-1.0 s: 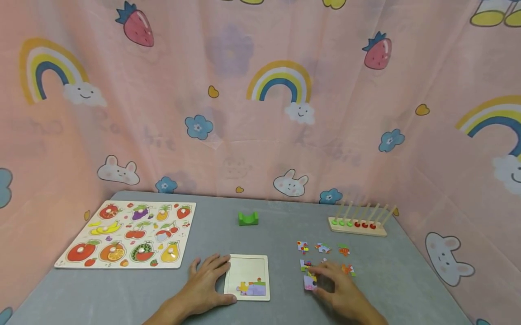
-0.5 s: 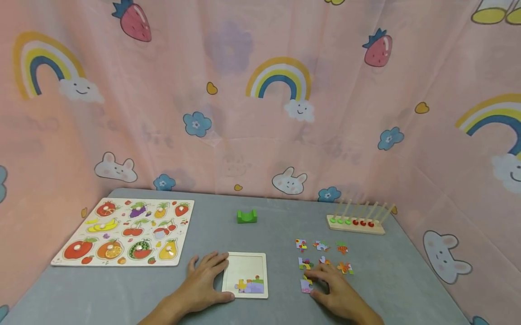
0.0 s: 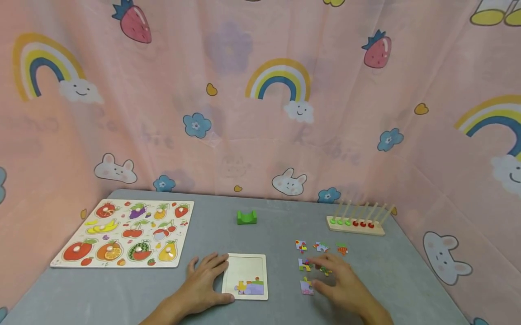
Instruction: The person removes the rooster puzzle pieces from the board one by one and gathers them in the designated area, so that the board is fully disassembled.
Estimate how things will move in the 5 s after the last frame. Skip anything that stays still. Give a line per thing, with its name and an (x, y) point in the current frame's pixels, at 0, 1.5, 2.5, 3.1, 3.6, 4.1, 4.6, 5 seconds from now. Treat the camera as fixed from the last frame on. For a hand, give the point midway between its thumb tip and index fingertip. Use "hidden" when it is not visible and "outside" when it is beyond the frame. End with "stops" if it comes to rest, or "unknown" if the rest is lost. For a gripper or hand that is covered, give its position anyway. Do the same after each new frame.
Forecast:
yellow and purple puzzle piece: (243, 288) (243, 288) (243, 288) (242, 287) (242, 288) (242, 292) (246, 287) (261, 277)
right hand: (314, 269) (248, 283) (254, 283) (252, 287) (250, 288) (249, 292) (251, 288) (266, 278)

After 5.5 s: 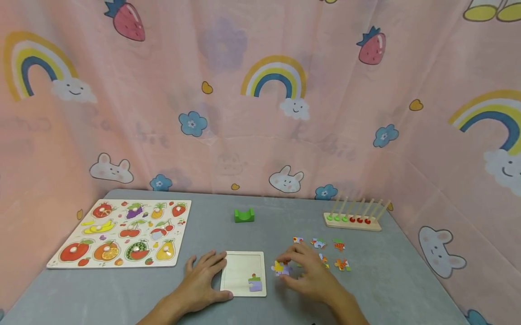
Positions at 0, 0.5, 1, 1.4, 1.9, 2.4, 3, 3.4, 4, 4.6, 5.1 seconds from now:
yellow and purple puzzle piece: (280, 269) (303, 268) (316, 271) (324, 274) (328, 280) (327, 284) stops
right hand: (285, 269) (306, 269) (319, 271) (327, 272) (330, 277) (329, 281) (331, 274) (325, 271) (308, 267) (284, 267) (265, 270)

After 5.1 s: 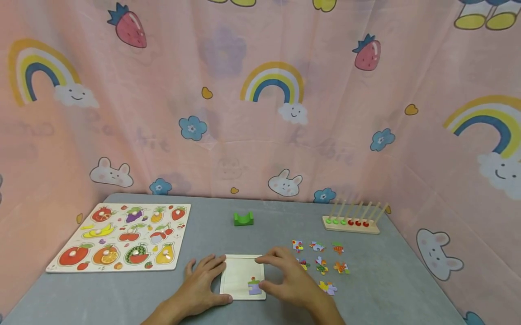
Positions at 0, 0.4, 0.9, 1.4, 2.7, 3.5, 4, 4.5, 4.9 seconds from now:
purple and green puzzle piece with red tab: (254, 287) (254, 287) (254, 287) (255, 288) (259, 281) (280, 273) (301, 270) (317, 269) (327, 271)
right hand: (265, 272) (259, 276) (255, 285) (256, 290) (265, 276) (283, 269) (305, 265) (322, 266) (332, 267)

